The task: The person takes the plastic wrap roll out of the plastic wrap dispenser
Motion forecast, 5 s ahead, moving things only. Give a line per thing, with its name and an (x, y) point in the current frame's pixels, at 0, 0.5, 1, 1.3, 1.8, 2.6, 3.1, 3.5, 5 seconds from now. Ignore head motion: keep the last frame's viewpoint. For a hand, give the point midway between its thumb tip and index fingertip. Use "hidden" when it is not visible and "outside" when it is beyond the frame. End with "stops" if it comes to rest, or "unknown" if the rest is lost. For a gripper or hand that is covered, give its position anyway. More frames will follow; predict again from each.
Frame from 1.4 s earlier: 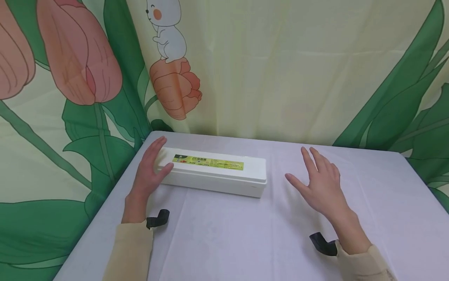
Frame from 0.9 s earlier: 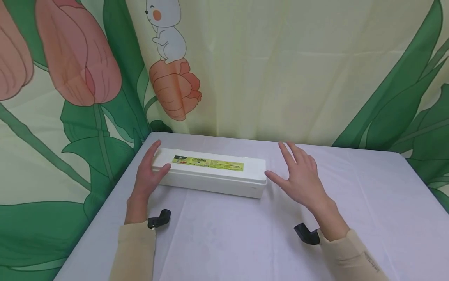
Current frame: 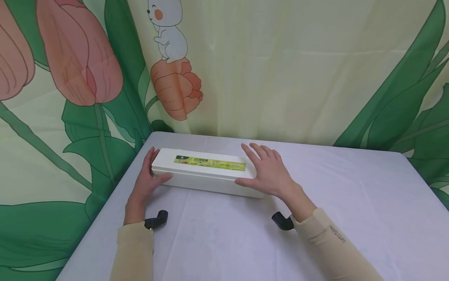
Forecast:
white dispenser lid with green label: (210, 165) (210, 165) (210, 164) (211, 165) (222, 159) (258, 158) (278, 160) (295, 163) (330, 181)
left hand: (163, 161) (166, 165) (170, 170) (171, 171) (170, 164) (173, 156) stops
right hand: (243, 163) (242, 170) (242, 170) (243, 170) (255, 167) (293, 174) (314, 181) (330, 184) (364, 205)

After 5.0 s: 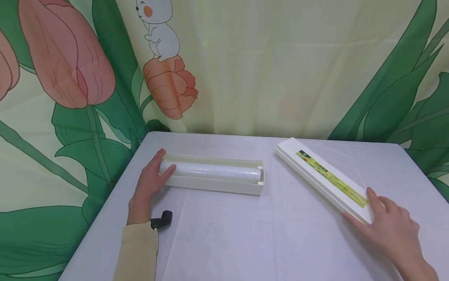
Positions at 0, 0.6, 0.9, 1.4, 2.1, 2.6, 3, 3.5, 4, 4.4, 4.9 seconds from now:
white dispenser lid with green label: (328, 176) (335, 182) (335, 186) (329, 193) stops
right hand: (362, 200) (364, 206) (363, 217) (351, 230) (324, 185) (298, 171) (279, 164) (262, 160) (249, 163) (243, 168) (240, 173)

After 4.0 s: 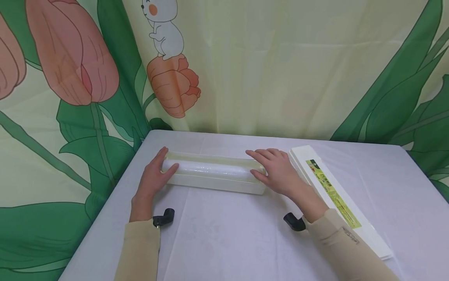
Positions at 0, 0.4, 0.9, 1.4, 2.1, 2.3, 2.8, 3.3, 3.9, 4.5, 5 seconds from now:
plastic wrap roll: (213, 170) (213, 170) (213, 170) (213, 170) (212, 168) (211, 167) (214, 167) (225, 163) (257, 153) (281, 153) (295, 165)
right hand: (252, 162) (246, 168) (243, 173) (241, 173) (237, 169) (235, 169) (237, 169) (254, 167) (286, 165) (312, 171) (324, 185)

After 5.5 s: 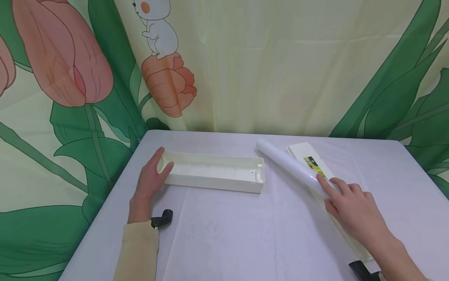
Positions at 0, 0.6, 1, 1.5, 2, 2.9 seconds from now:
plastic wrap roll: (299, 172) (297, 179) (292, 184) (289, 189) stops
right hand: (326, 191) (321, 201) (313, 210) (305, 215) (304, 217) (313, 202)

